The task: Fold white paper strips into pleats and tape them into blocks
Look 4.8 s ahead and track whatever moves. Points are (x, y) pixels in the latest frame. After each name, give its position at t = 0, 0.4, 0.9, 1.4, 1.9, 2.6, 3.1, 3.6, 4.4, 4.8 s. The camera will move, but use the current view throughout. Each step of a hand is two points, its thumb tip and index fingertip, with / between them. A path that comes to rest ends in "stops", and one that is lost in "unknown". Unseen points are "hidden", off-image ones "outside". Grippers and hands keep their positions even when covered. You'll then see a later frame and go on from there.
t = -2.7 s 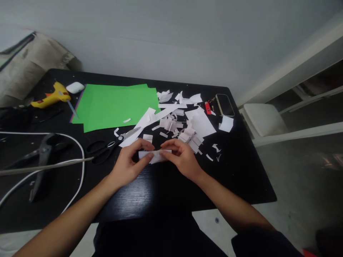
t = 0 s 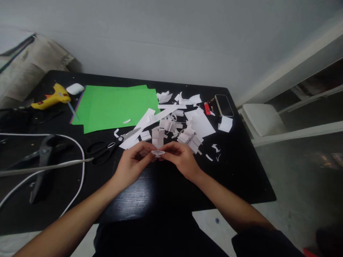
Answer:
creased white paper strip: (158, 145) (159, 146) (159, 145) (162, 147) (162, 150) (158, 149) (158, 150) (160, 148) (166, 148) (166, 148)
right hand: (158, 155)/(160, 151) (163, 151)/(160, 149) (158, 154)/(165, 146) (159, 154)/(167, 139) (160, 152)/(167, 140) (158, 153)/(161, 146) (158, 153)/(163, 144) (161, 149)/(162, 149) stops

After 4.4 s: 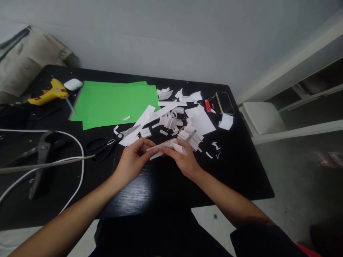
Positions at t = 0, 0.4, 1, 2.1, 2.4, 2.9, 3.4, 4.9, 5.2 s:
creased white paper strip: (166, 146) (166, 145) (169, 146) (161, 146) (160, 148) (161, 143) (160, 141) (158, 140) (158, 139)
left hand: (159, 148)/(155, 148) (159, 148)/(155, 151) (160, 150)/(156, 152) (151, 146)/(154, 144) (158, 152)/(159, 146) (158, 148)/(151, 143) (157, 148)/(154, 145) (152, 147)/(157, 147) (155, 152)/(158, 146)
right hand: (160, 147)/(161, 147) (160, 148)/(161, 145) (160, 147)/(163, 140) (163, 142)/(162, 141) (161, 146)/(163, 146) (159, 153)/(160, 143) (160, 147)/(167, 144) (161, 152)/(159, 146) (159, 151)/(160, 145)

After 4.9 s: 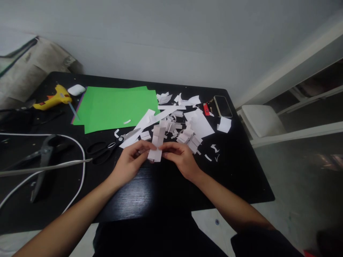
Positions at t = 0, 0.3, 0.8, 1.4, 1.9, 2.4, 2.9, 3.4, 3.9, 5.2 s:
creased white paper strip: (158, 143) (157, 142) (156, 140) (155, 141) (156, 140) (156, 138) (154, 141) (153, 151) (153, 157) (154, 157)
left hand: (152, 150)/(156, 150) (155, 155)/(158, 149) (157, 156)/(157, 153) (157, 153)/(155, 151) (158, 152)/(153, 151) (157, 153)/(151, 154) (155, 150)/(152, 146) (153, 155)/(153, 146) (153, 153)/(149, 150) (155, 152)/(154, 154)
right hand: (161, 154)/(159, 149) (159, 153)/(160, 148) (159, 157)/(160, 148) (159, 153)/(164, 147) (161, 149)/(164, 148) (159, 154)/(164, 151) (161, 150)/(164, 148) (160, 153)/(164, 140) (158, 156)/(161, 144) (158, 154)/(159, 148)

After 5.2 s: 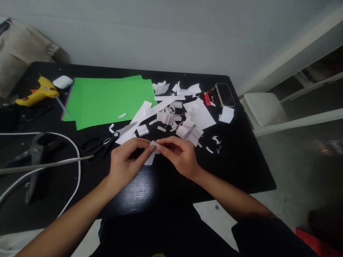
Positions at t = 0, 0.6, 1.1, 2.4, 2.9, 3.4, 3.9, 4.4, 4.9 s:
creased white paper strip: (152, 153) (152, 158) (151, 156) (150, 160) (154, 162) (154, 163) (153, 162) (154, 163) (156, 164)
right hand: (156, 149)/(157, 142) (156, 148)/(155, 146) (155, 149)/(156, 143) (155, 150)/(155, 148) (156, 149)/(156, 147) (155, 149)/(156, 147) (156, 148)/(157, 146) (158, 149)/(159, 149) (158, 148)/(160, 150)

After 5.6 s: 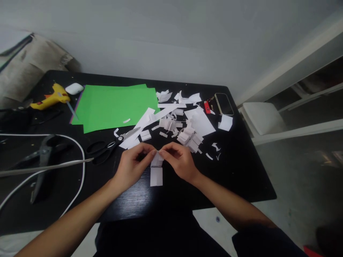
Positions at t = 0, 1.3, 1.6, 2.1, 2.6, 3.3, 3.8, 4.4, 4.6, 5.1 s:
creased white paper strip: (156, 167) (157, 152) (155, 151) (155, 151) (148, 151) (153, 153) (156, 155) (157, 159) stops
left hand: (155, 151)/(155, 153) (153, 143)/(152, 145) (151, 142)/(150, 145) (152, 144)/(149, 142) (150, 143)/(146, 139) (154, 148)/(153, 141) (155, 147)/(154, 145) (155, 148)/(153, 148) (155, 148)/(151, 145) (156, 151)/(155, 147)
right hand: (159, 152)/(160, 154) (158, 150)/(157, 147) (158, 151)/(158, 147) (159, 150)/(158, 145) (160, 152)/(157, 144) (157, 151)/(158, 147) (158, 149)/(159, 147) (159, 149)/(163, 149) (159, 149)/(162, 147) (159, 151)/(160, 148)

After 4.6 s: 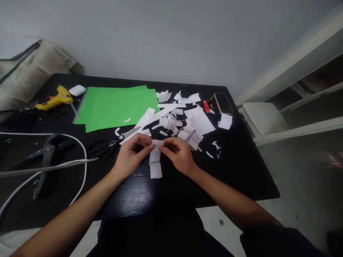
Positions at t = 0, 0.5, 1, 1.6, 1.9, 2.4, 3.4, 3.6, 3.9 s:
creased white paper strip: (155, 158) (157, 159) (158, 156) (158, 157) (156, 156) (157, 155) (152, 162) stops
left hand: (155, 146)/(151, 143) (156, 149)/(155, 145) (155, 149)/(155, 145) (155, 149)/(156, 147) (154, 148)/(154, 147) (154, 146)/(153, 141) (156, 147)/(156, 148) stops
right hand: (159, 147)/(162, 145) (159, 149)/(159, 145) (158, 149)/(160, 144) (160, 148)/(160, 146) (158, 149)/(161, 140) (158, 148)/(162, 143) (157, 149)/(160, 145) (157, 150)/(159, 150) (160, 150)/(160, 152)

